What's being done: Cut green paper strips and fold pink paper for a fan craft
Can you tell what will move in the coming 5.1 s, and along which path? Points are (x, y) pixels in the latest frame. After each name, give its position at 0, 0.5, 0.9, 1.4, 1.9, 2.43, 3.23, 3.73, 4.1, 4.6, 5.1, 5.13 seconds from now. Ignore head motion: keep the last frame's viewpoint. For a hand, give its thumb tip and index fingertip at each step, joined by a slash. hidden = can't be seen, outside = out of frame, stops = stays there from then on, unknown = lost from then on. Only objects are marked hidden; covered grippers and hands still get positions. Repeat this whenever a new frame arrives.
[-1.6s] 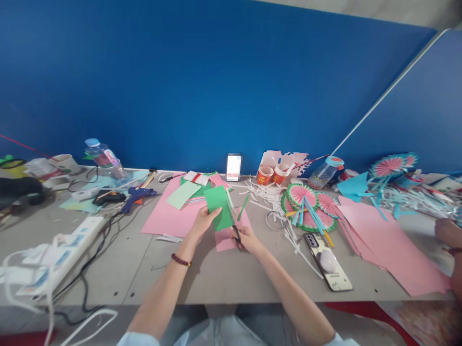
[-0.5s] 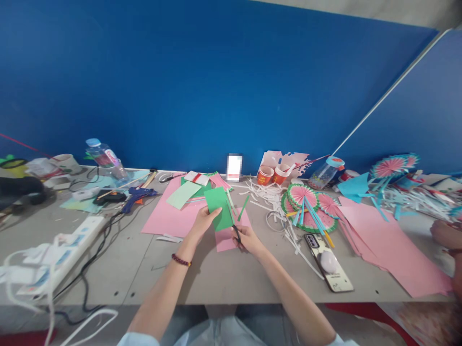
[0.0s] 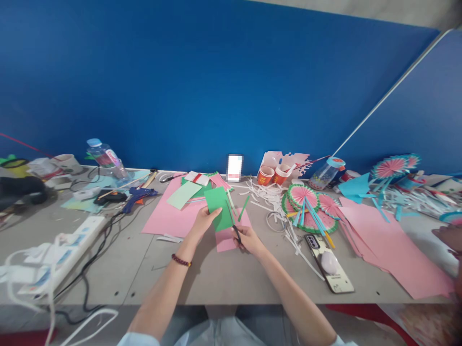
green paper sheet: (219, 209) (217, 210) (219, 211) (223, 213) (222, 213) (222, 214) (224, 216) (226, 219) stops
left hand: (222, 209)/(222, 208) (220, 207)/(221, 209) (223, 209)/(223, 211) (227, 213)/(226, 215) (227, 212)/(227, 215) (228, 212)/(226, 216) (229, 214)/(228, 216) (232, 218)/(231, 218) stops

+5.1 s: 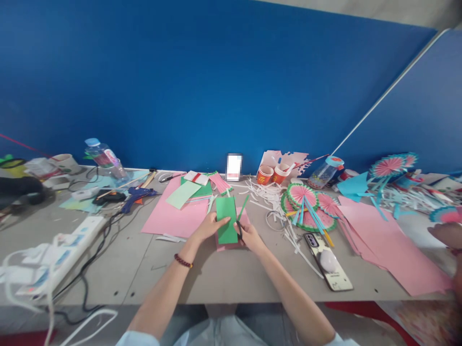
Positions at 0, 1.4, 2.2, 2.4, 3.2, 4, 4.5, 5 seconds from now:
green paper sheet: (227, 220) (184, 197) (178, 195) stops
black-handled scissors: (238, 228) (258, 213) stops
pale green paper strip: (210, 204) (210, 204) (210, 208) (209, 215) (215, 203) (214, 209) (215, 213) (218, 220)
thin roll of tape: (275, 220) (275, 220) (275, 220) (275, 220) (275, 220) (281, 206) (235, 208) (236, 209)
left hand: (231, 219)/(229, 218) (195, 197)/(195, 200) (208, 210)/(210, 210) (208, 210)/(210, 210) (217, 206)/(217, 208) (225, 212)/(225, 207) (225, 212)/(225, 204) (231, 218)/(233, 206)
right hand: (231, 223)/(233, 231) (254, 214)/(257, 223) (258, 218)/(260, 219) (258, 218)/(258, 220) unknown

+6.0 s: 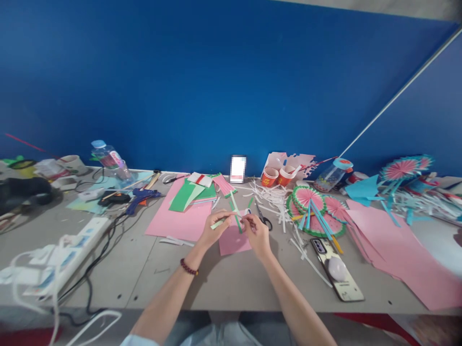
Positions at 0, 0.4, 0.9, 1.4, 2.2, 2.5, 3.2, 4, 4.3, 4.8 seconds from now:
pale green paper strip: (219, 223) (216, 219) (221, 221) (225, 214) (233, 187) (229, 183) (230, 186) (229, 186) (227, 186) (225, 188)
thin roll of tape: (244, 216) (250, 210) (245, 214) (250, 208) (262, 195) (252, 189) (247, 196) (242, 203) (234, 206) (233, 208)
left hand: (231, 218)/(236, 213) (222, 216)/(229, 205) (224, 216)/(228, 204) (219, 207)/(216, 201) (227, 182)/(224, 180) (229, 183)/(227, 179) (229, 185)/(227, 184) (226, 184)/(225, 182) (226, 185)/(224, 183) (221, 183)/(220, 180)
right hand: (245, 220)/(243, 221) (246, 220)/(251, 206) (238, 228)/(246, 208) unknown

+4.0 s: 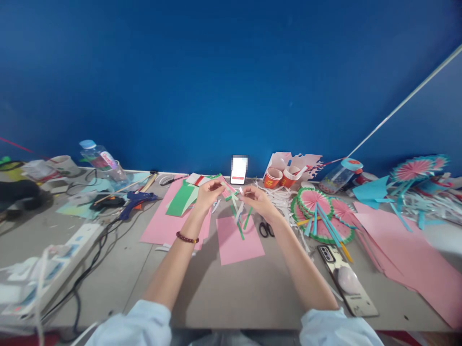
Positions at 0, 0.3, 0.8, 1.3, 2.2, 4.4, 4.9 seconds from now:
thin roll of tape: (244, 209) (236, 211) (234, 212) (241, 212) (238, 212) (182, 312) (233, 212)
right hand: (241, 198)/(243, 196) (235, 198)/(237, 200) (236, 207)/(232, 202) (236, 197)/(237, 196) (236, 201)/(236, 201) (167, 344)/(163, 293) (231, 191)/(231, 197)

